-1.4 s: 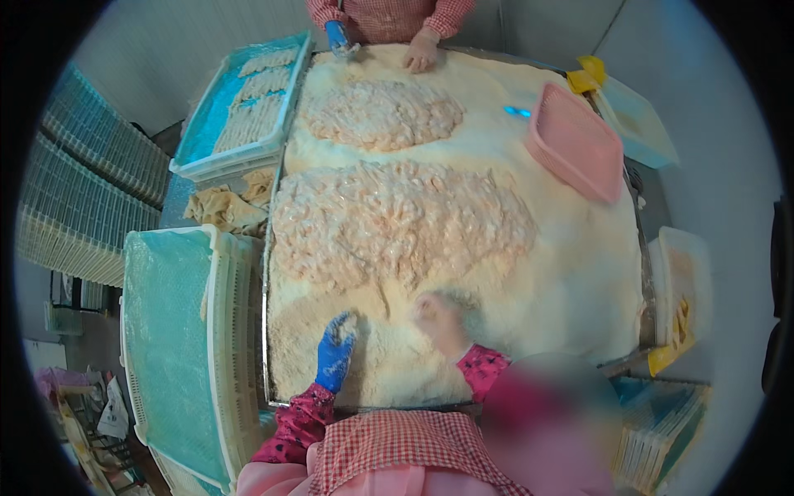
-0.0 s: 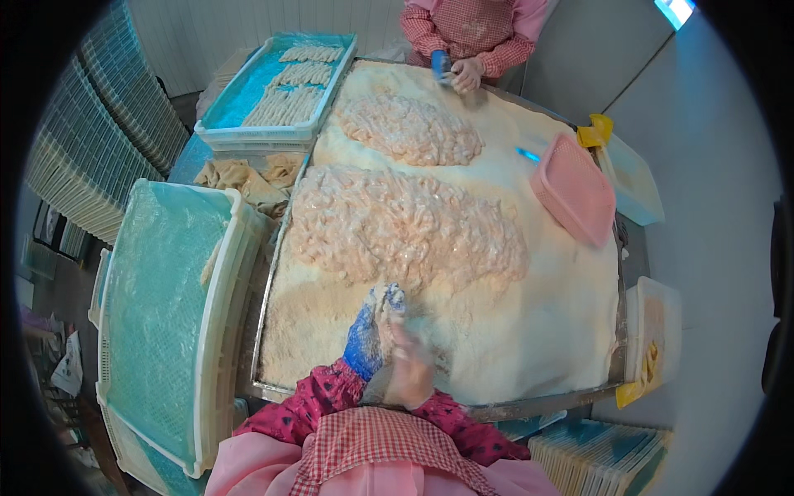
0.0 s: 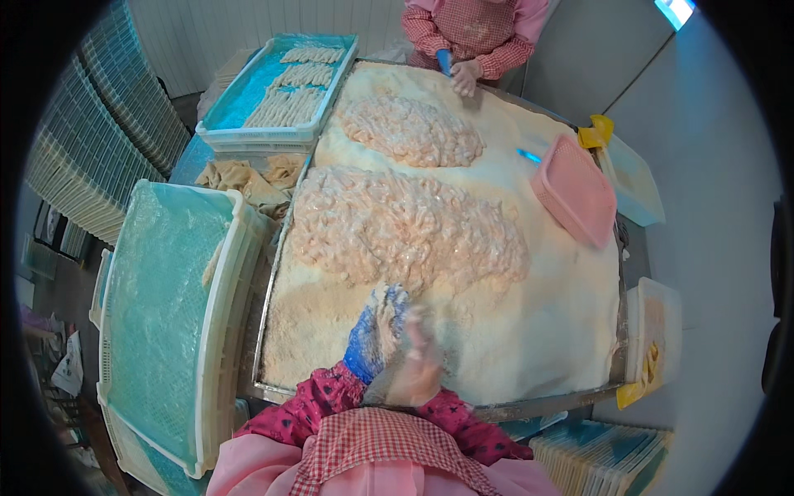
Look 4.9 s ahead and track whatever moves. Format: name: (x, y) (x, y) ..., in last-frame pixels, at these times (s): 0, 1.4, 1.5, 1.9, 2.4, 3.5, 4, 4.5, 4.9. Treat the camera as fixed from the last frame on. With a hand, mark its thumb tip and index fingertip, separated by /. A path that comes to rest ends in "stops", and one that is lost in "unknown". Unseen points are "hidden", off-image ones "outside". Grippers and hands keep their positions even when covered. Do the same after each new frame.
breaded chicken strip: (390, 322) (201, 252) (206, 258) (206, 258) (206, 258) (206, 258) (206, 258) hidden hidden
breaded chicken strip: hidden (384, 338) (383, 339) hidden hidden (379, 332) (161, 231) (200, 249) (200, 249)
breaded chicken strip: hidden hidden hidden hidden hidden hidden hidden (393, 349) (190, 349)
left hand: (383, 312)/(391, 290) (209, 244)/(211, 221) (252, 268)/(249, 240) (395, 353)/(411, 335) (365, 343)/(368, 321) (363, 341)/(368, 306) (159, 227)/(177, 230) (253, 275)/(250, 253) (384, 361)/(392, 335)
right hand: (401, 347)/(406, 313) (403, 347)/(407, 333) (418, 348)/(424, 332) (489, 336)/(492, 325) (445, 337)/(443, 325) (366, 350)/(355, 310) (393, 247)/(396, 234) (407, 356)/(394, 344) (482, 339)/(482, 331)

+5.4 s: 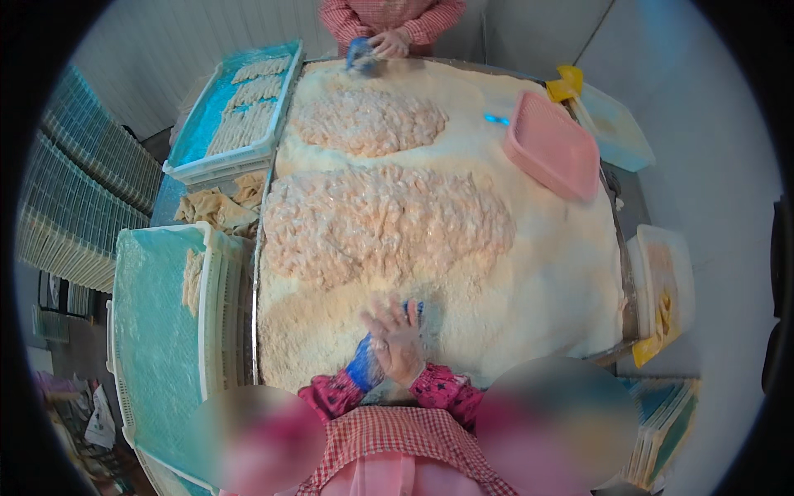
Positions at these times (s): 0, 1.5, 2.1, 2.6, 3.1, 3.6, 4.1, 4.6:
breaded chicken strip: hidden hidden (449, 239) (393, 324) (370, 312) (343, 322) (311, 332) (276, 342)
left hand: (380, 324)/(387, 304) (355, 350)/(346, 325) (357, 338)/(360, 325) (377, 330)/(376, 314) (373, 316)/(378, 309) (361, 317)/(387, 296) (376, 325)/(383, 299) (248, 335)/(265, 323)
right hand: (380, 328)/(381, 298) (412, 327)/(413, 310) (429, 250)/(434, 240) (419, 333)/(423, 317) (423, 326)/(419, 313) (382, 328)/(374, 306) (376, 332)/(370, 292) (397, 210)/(396, 201)

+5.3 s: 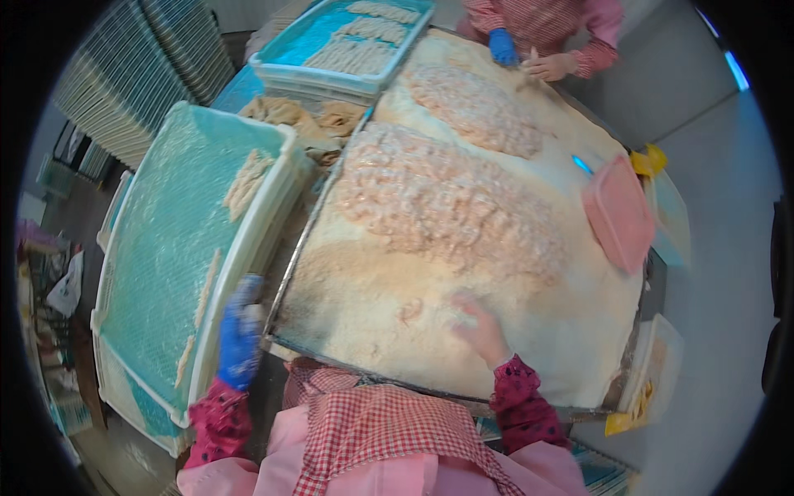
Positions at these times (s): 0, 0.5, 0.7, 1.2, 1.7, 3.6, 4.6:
breaded chicken strip: (409, 311) (439, 324) (458, 315) (412, 302) (189, 268) (218, 262) hidden
breaded chicken strip: hidden hidden hidden hidden hidden (445, 327) (191, 293)
left hand: (255, 303)/(257, 286) (412, 322)/(425, 303) (443, 324)/(454, 308) (399, 285)/(415, 283) (180, 257)/(188, 248) (433, 307)/(446, 306) (175, 272)/(185, 262)
right hand: (459, 318)/(463, 294) (497, 333)/(513, 325) (476, 321)/(487, 308) (436, 268)/(457, 238) (508, 219)/(512, 210) (446, 310)/(457, 285) (483, 230)/(489, 218)

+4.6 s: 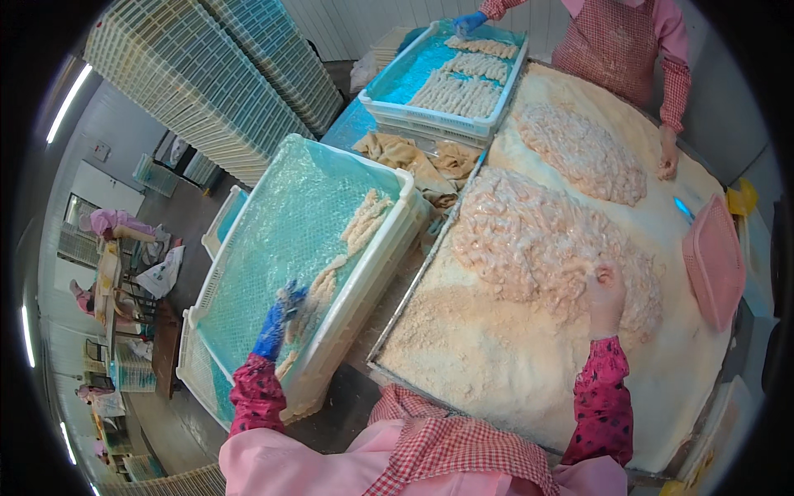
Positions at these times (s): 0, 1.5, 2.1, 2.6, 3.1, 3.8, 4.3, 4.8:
breaded chicken strip: (298, 319) (328, 315) hidden hidden hidden hidden hidden hidden
breaded chicken strip: (592, 269) (522, 350) (333, 222) (345, 223) stops
breaded chicken strip: hidden hidden (617, 247) (537, 347) (536, 367) (510, 349) (487, 331) (293, 317)
left hand: (283, 295)/(294, 286) (501, 328)/(515, 311) (322, 196)/(334, 200) (452, 291)/(457, 266) (513, 371)/(529, 350) (527, 373)/(539, 347) (469, 306)/(488, 296) (279, 285)/(289, 275)
right hand: (586, 281)/(593, 269) (500, 356)/(518, 308) (613, 255)/(617, 246) (582, 356)/(586, 341) (564, 379)/(571, 359) (523, 364)/(544, 334) (590, 267)/(594, 253) (596, 270)/(599, 258)

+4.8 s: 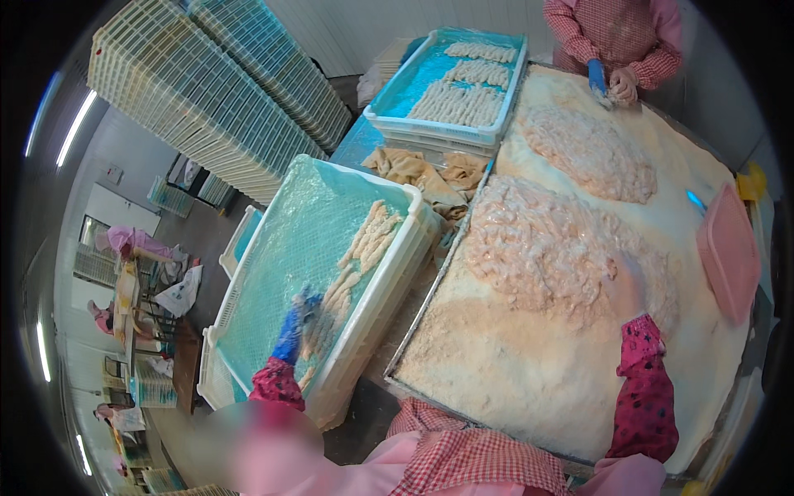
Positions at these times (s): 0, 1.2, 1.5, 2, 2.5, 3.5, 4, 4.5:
breaded chicken strip: (610, 269) (552, 390) (525, 374) (547, 374) (535, 362) (466, 338) (297, 380) (296, 378)
left hand: (296, 299)/(307, 289) (521, 391)/(549, 370) (503, 378)/(515, 362) (520, 382)/(533, 365) (524, 350)/(545, 350) (448, 317)/(473, 314) (272, 368)/(290, 359) (475, 379)/(477, 346)
right hand: (613, 274)/(615, 263) (586, 402)/(596, 385) (539, 391)/(545, 373) (572, 386)/(576, 374) (542, 392)/(550, 377) (562, 288)/(568, 270) (572, 276)/(572, 270) (561, 377)/(561, 363)

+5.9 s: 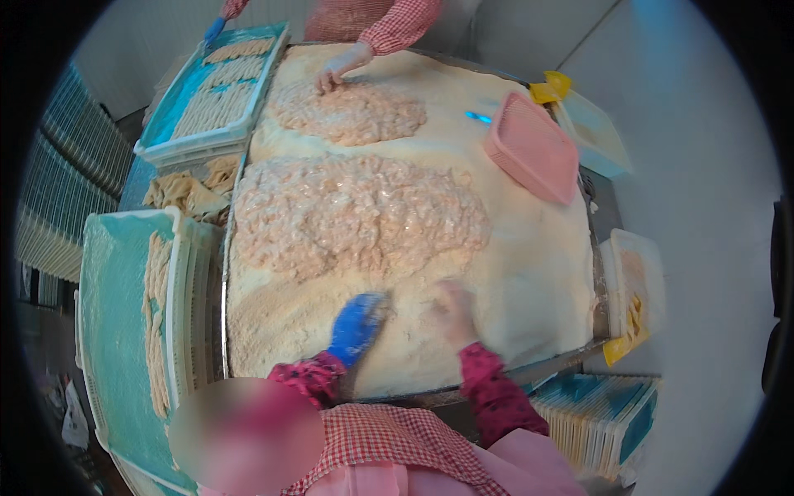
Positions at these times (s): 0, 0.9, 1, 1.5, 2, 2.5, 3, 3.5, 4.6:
breaded chicken strip: hidden hidden hidden hidden (349, 319) (322, 327) (292, 336) (279, 349) (277, 334)
left hand: (378, 317)/(379, 302) (311, 331)/(315, 323) (292, 328)/(293, 319) (337, 339)/(340, 322) (337, 317)/(349, 307) (344, 333)/(350, 302) (271, 318)/(288, 309) (266, 331)/(281, 318) (252, 317)/(268, 303)
right hand: (442, 302)/(443, 292) (377, 330)/(372, 323) (401, 327)/(398, 320) (419, 322)/(413, 307) (373, 333)/(369, 319) (357, 329)/(347, 300) (362, 344)/(353, 330) (335, 331)/(332, 329) (312, 343)/(305, 330)

